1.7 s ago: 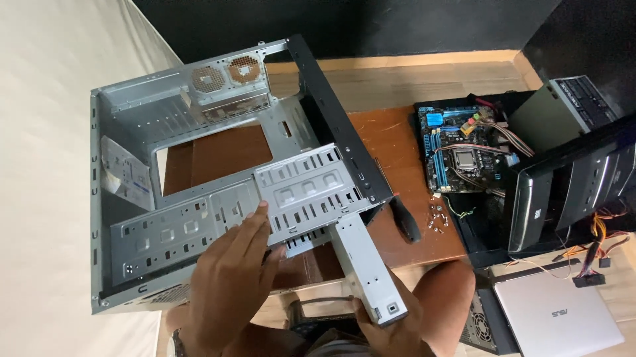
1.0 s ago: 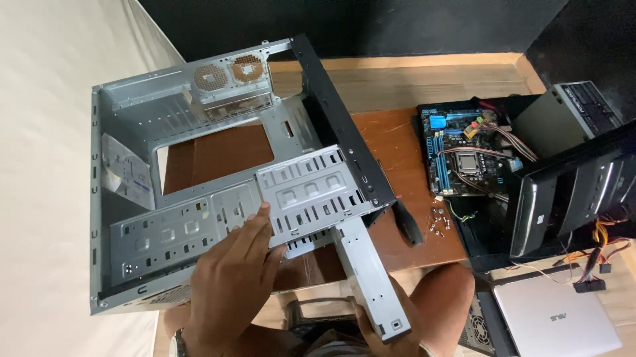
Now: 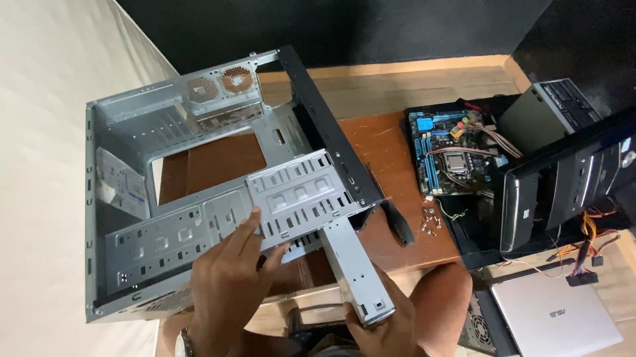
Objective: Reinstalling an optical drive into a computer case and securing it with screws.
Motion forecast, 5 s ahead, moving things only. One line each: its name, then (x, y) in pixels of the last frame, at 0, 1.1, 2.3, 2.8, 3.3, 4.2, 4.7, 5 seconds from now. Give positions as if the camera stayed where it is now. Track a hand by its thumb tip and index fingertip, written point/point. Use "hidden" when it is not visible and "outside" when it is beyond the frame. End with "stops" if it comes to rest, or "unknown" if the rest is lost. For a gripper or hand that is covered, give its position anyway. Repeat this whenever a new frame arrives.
silver optical drive: (356, 271) (361, 272) (343, 245) (343, 254) (350, 263) stops
left hand: (277, 245)/(256, 249) (273, 246)/(260, 246) (267, 250)/(256, 237) (264, 262)/(250, 249) (79, 232)/(47, 218) (85, 282)/(76, 216) (85, 255)/(87, 230) (298, 286)/(273, 231)
right hand: (350, 312)/(364, 265) (354, 308)/(374, 274) (329, 266)/(343, 238) (325, 270)/(343, 233) (364, 279)/(385, 239) (362, 228)/(361, 207) (368, 252)/(375, 212) (338, 319)/(362, 266)

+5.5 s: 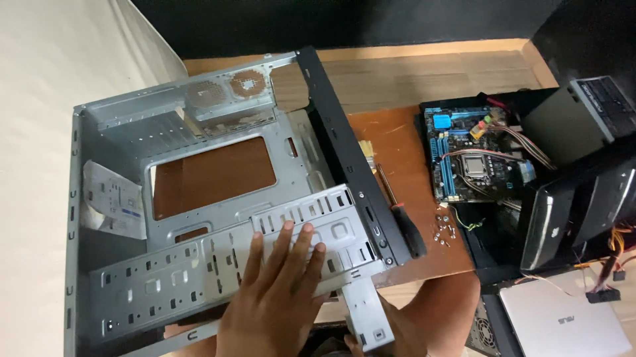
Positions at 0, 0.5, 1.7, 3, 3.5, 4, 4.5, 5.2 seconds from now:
silver optical drive: (366, 311) (365, 298) (355, 281) (372, 283) stops
black and red screwdriver: (401, 216) (401, 216) (401, 216) (416, 218) (549, 302) (522, 301) (526, 298) (588, 318)
left hand: (320, 298)/(320, 248) (321, 297)/(323, 247) (327, 296)/(322, 247) (350, 333)/(354, 315) (448, 251)/(448, 238) (442, 230)/(441, 219) (450, 238)/(449, 236) (448, 268)/(460, 272)
right hand: (352, 337)/(369, 291) (359, 298)/(385, 240) (339, 299)/(350, 278) (428, 253)/(444, 248) (609, 324)/(575, 305) (566, 307)/(549, 297) (596, 314)/(562, 296) outside

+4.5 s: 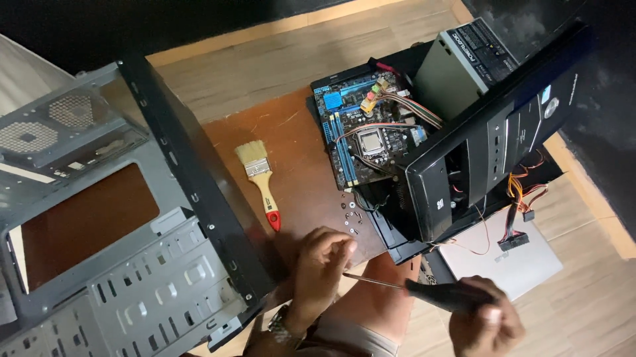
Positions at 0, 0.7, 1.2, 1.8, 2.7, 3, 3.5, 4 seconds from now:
black and red screwdriver: (432, 292) (472, 328) (473, 336) (426, 330) (268, 299) (171, 320) (128, 319) (119, 323)
small silver screw: hidden (342, 285) (344, 322) (305, 325) (206, 324) (147, 346) (122, 355) outside
left hand: (351, 244)/(352, 240) (333, 288)/(351, 287) (337, 326)/(347, 317) outside/(245, 338) outside/(199, 227) (254, 348)/(202, 230) outside/(199, 232) outside/(200, 232)
right hand: (492, 302)/(465, 284) (564, 355)/(522, 309) (568, 352)/(542, 298) (449, 332)/(526, 272) (299, 297)/(319, 234) (252, 313)/(235, 223) (236, 308)/(144, 235) (226, 310)/(133, 235)

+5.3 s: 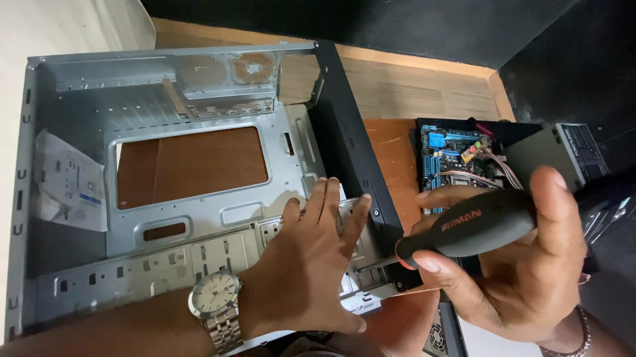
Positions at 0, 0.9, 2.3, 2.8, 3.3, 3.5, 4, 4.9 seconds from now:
black and red screwdriver: (455, 230) (471, 225) (536, 189) (556, 230) (552, 224) (556, 225) (514, 252) (480, 251)
small silver screw: (358, 270) (356, 276) (359, 243) (358, 246) (373, 243) (375, 240) (377, 276) (368, 279)
left hand: (365, 325)/(363, 193) (360, 322)/(358, 193) (360, 255)/(358, 249) (362, 256)/(360, 260) (372, 287)/(366, 240) (378, 309)/(365, 210) (359, 345)/(360, 207) (364, 343)/(357, 208)
right hand: (425, 263)/(544, 167) (440, 245)/(584, 161) (523, 200)/outside (525, 243)/outside (523, 242)/outside (534, 242)/(630, 190) (485, 284)/outside (453, 286)/(585, 191)

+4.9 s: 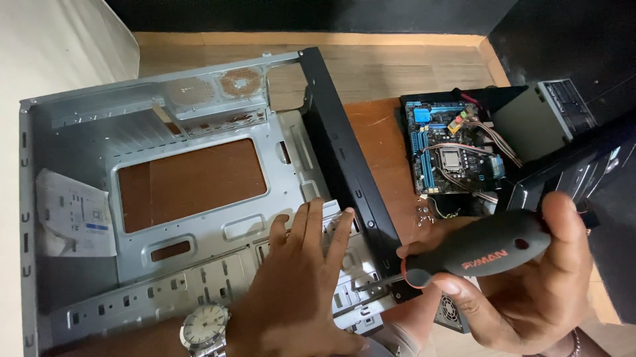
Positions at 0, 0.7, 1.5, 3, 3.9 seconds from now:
black and red screwdriver: (462, 254) (455, 254) (440, 267) (535, 220) (538, 245)
small silver screw: (360, 290) (361, 290) (358, 289) (370, 268) (366, 272)
left hand: (369, 339)/(349, 212) (366, 340)/(351, 213) (364, 339)/(351, 215) (368, 300)/(374, 254) (373, 288)/(358, 281)
right hand: (442, 286)/(553, 195) (437, 286)/(537, 194) (422, 303)/(501, 229) (503, 240)/outside (502, 261)/outside

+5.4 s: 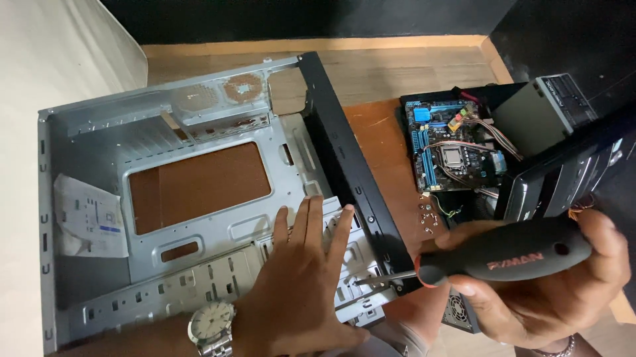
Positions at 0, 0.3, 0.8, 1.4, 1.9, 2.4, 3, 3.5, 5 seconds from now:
black and red screwdriver: (482, 256) (459, 254) (447, 254) (429, 268) (391, 274) (376, 282) (393, 294) (399, 273) (403, 286)
left hand: (365, 332)/(350, 209) (369, 334)/(349, 209) (366, 334)/(351, 212) (370, 331)/(350, 213) (367, 333)/(345, 215) (365, 333)/(339, 228) (365, 340)/(347, 217) (367, 336)/(348, 216) (370, 338)/(343, 221)
right hand: (453, 287)/(577, 218) (436, 287)/(537, 212) (427, 282)/(515, 206) (412, 300)/(485, 232) (389, 310)/(409, 252) (377, 319)/(380, 264) outside/(409, 305) (413, 334)/(413, 263) (411, 325)/(412, 250)

